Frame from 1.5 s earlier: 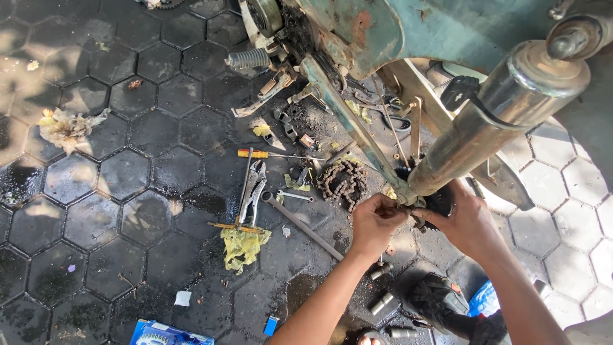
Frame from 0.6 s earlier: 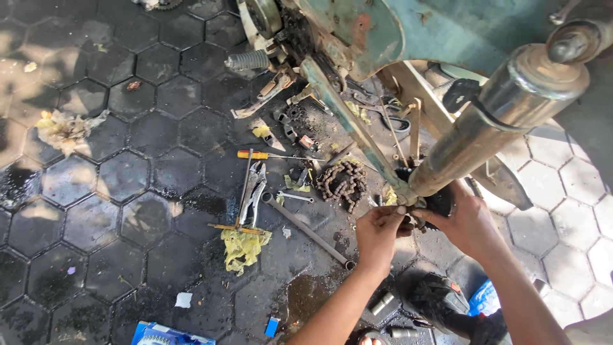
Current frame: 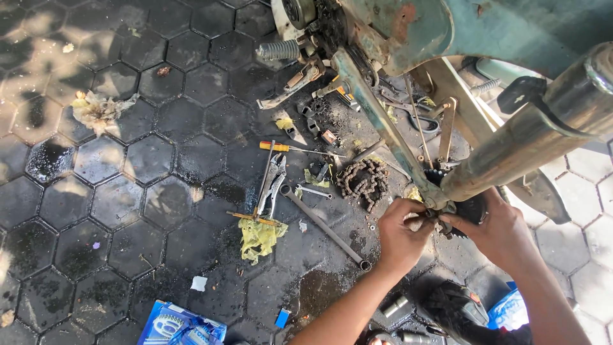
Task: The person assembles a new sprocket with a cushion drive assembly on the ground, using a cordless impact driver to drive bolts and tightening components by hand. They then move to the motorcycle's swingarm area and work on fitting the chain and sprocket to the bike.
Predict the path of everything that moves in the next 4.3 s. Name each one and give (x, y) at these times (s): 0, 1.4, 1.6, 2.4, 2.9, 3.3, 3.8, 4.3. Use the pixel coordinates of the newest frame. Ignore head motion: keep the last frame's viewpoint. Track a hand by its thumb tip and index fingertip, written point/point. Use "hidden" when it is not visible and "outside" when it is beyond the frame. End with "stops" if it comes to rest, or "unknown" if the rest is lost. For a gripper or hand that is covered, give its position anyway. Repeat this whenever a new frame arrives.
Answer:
long dark ring wrench: (325, 228) (329, 233) (327, 238) (437, 280) (407, 234) (347, 244) (358, 250) (355, 265)
left hand: (434, 219)/(427, 211) (314, 208)/(294, 203) (310, 204)/(313, 206) (432, 237)/(437, 246) (416, 228)/(414, 236) (347, 228)/(361, 245) (355, 275)/(365, 247) (348, 244)/(367, 251)
right hand: (443, 219)/(474, 184) (444, 218)/(474, 182) (445, 220)/(477, 183) (448, 216)/(475, 176) (448, 218)/(472, 179) (449, 215)/(473, 173) (452, 215)/(479, 170) (446, 216)/(481, 171)

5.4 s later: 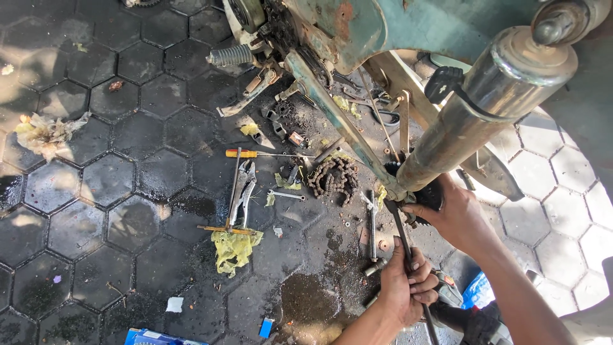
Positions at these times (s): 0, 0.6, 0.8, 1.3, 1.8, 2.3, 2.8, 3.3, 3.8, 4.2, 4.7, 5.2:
long dark ring wrench: (411, 265) (375, 229) (376, 231) (380, 248) (367, 222) (373, 227) (387, 264) (418, 269) (433, 277) (422, 276) (366, 269) (420, 277)
left hand: (395, 237)/(413, 266) (375, 222)/(375, 241) (376, 223)/(377, 244) (380, 224)/(386, 252) (370, 217)/(364, 240) (376, 225)/(371, 246) (373, 223)/(385, 254) (393, 229)/(415, 257) (398, 220)/(420, 243) (401, 234)/(419, 263) (363, 231)/(372, 254) (399, 233)/(416, 263)
right hand: (406, 209)/(427, 167) (406, 209)/(427, 169) (405, 208)/(425, 167) (403, 206)/(425, 166) (403, 208)/(422, 168) (400, 208)/(421, 170) (406, 208)/(425, 172) (407, 206)/(428, 170) (411, 208)/(431, 168) (406, 211)/(428, 173) (407, 204)/(424, 173) (402, 194)/(411, 182)

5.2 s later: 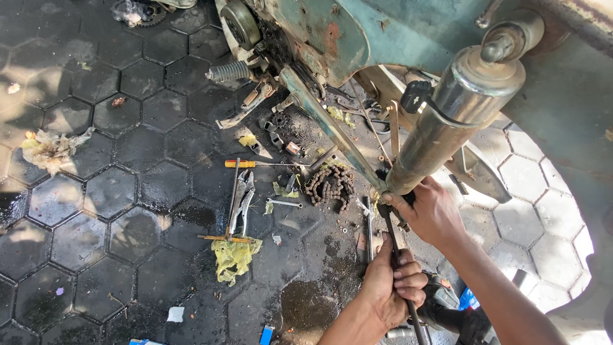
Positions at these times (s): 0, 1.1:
long dark ring wrench: (402, 278) (375, 257)
left hand: (384, 236)/(399, 264) (373, 228)/(383, 245)

